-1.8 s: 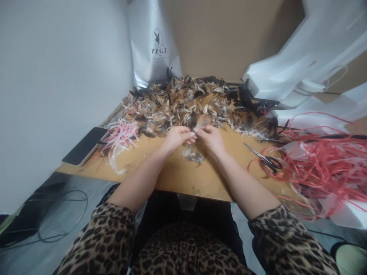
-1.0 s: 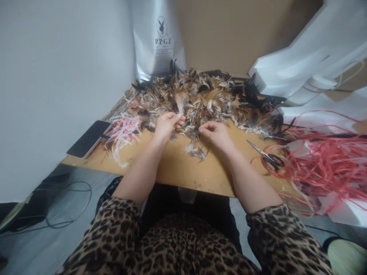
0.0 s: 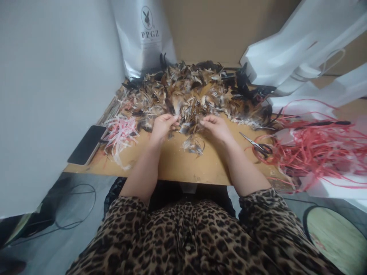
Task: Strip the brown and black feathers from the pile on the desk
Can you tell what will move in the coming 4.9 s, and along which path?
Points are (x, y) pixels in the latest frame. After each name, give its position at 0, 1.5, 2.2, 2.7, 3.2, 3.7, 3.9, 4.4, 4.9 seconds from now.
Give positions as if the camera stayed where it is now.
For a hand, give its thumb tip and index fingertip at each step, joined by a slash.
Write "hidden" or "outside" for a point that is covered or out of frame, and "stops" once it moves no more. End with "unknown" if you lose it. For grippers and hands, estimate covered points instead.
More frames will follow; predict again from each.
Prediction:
bunch of brown and black feathers: (175, 105) (174, 106) (174, 106) (179, 109) (186, 112) (189, 113) stops
dark feather with gray fluff: hidden (185, 128) (193, 119) (188, 119) hidden hidden hidden hidden hidden
left hand: (179, 116)/(177, 120) (179, 117)/(176, 119) (177, 117)/(176, 118) (182, 119)/(182, 119) (186, 121)/(182, 125) (189, 124)/(187, 126) (189, 124)/(188, 127) (191, 125)/(189, 127) (191, 125)/(191, 128)
right hand: (199, 122)/(201, 124) (188, 131)/(188, 132) (197, 114)/(198, 113) (194, 122)/(191, 121) (188, 125)/(191, 129) (193, 119)/(197, 122) (191, 120)/(196, 124) (190, 120)/(194, 124) (189, 121)/(193, 125)

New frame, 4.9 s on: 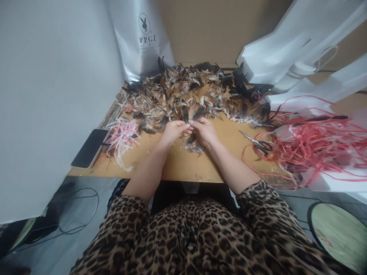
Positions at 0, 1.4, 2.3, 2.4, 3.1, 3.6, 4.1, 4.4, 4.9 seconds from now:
bunch of brown and black feathers: (190, 115) (193, 116) (189, 114) (190, 114) (191, 115) (191, 115) (192, 116) (194, 116) (178, 107)
left hand: (191, 125)/(191, 127) (188, 127)/(189, 126) (188, 122)/(188, 124) (189, 123)/(189, 125) (191, 124)/(190, 128) (192, 126)/(191, 129) (192, 128)/(192, 131) (194, 129)/(193, 132) (182, 118)/(181, 122)
right hand: (189, 121)/(192, 124) (201, 114)/(203, 115) (193, 118)/(198, 122) (193, 118)/(198, 122) (189, 121)/(193, 123) (188, 123)/(192, 123) (190, 124)/(192, 124) (190, 125)/(192, 125) (197, 118)/(197, 121)

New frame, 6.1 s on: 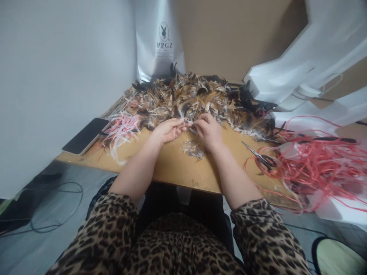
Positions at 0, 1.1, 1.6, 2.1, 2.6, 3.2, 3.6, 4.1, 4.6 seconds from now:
bunch of brown and black feathers: (182, 111) (190, 114) (191, 116) (192, 117) (183, 110) (181, 108) (173, 105) (175, 104) (182, 111)
left hand: (183, 121)/(185, 121) (189, 124)/(191, 124) (193, 126)/(192, 128) (194, 129)/(193, 131) (185, 119)/(185, 120) (185, 118)/(182, 121) (180, 113)/(179, 117) (179, 113)/(178, 117) (188, 120)/(186, 123)
right hand: (196, 125)/(193, 124) (195, 122)/(198, 124) (194, 122)/(196, 125) (193, 122)/(198, 126) (189, 127)/(191, 120) (187, 125)/(189, 121) (187, 130)/(186, 131) (187, 124)/(187, 126) (188, 117)/(190, 119)

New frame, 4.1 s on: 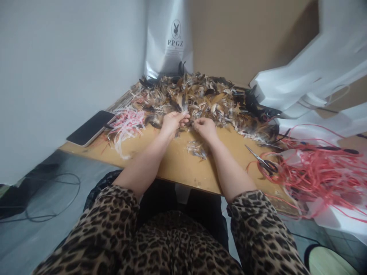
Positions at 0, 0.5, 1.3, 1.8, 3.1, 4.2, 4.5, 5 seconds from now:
bunch of brown and black feathers: (183, 102) (190, 110) (192, 109) (180, 102) (190, 109) stops
left hand: (187, 112)/(185, 116) (195, 119)/(192, 122) (195, 121)/(193, 124) (186, 110)/(185, 113) (189, 119)/(191, 118) (192, 119)/(192, 119) (192, 120)/(192, 121) (194, 120)/(193, 122)
right hand: (193, 124)/(193, 125) (195, 117)/(197, 118) (195, 116)/(197, 119) (191, 129)/(188, 130) (201, 116)/(198, 116) (196, 114)/(197, 118) stops

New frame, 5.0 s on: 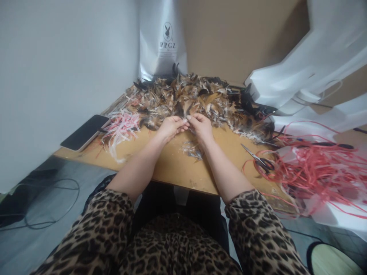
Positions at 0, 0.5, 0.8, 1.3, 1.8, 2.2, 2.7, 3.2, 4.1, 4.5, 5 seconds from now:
bunch of brown and black feathers: (185, 108) (183, 108) (178, 107) (177, 106) (181, 110) (183, 111) (180, 104) (186, 107) (185, 111) stops
brown feather: hidden hidden (210, 100) (207, 99) (201, 104) (205, 101) (194, 111) hidden hidden hidden hidden
left hand: (188, 121)/(187, 123) (187, 119)/(186, 122) (183, 115)/(182, 117) (183, 116)/(183, 117) (185, 119)/(186, 119) (185, 122)/(187, 121) (185, 115)/(184, 117) (190, 119)/(188, 121) (187, 122)/(187, 123) stops
right hand: (187, 116)/(190, 119) (195, 112)/(195, 115) (209, 108)/(208, 108) (201, 105)/(206, 108) (196, 109)/(202, 116) (198, 109)/(202, 115) (196, 110)/(201, 116) (190, 117)/(190, 118) (189, 116)/(190, 118) stops

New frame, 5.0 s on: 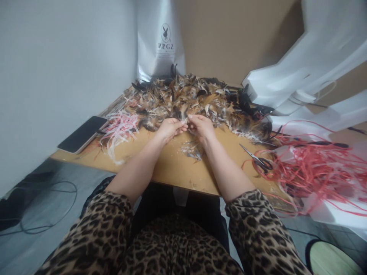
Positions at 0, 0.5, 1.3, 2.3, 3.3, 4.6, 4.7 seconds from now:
bunch of brown and black feathers: (183, 112) (184, 111) (184, 111) (177, 109) (182, 108) (158, 94) (157, 95)
left hand: (187, 122)/(185, 125) (188, 123)/(187, 126) (187, 123)/(187, 127) (180, 119)/(181, 119) (185, 119)/(186, 121) (165, 103)/(165, 106) (164, 103)/(164, 106)
right hand: (188, 115)/(189, 118) (187, 117)/(191, 121) (187, 117)/(190, 122) (195, 121)/(193, 122) (189, 115)/(194, 120) (177, 132)/(176, 132) (175, 132)/(174, 132)

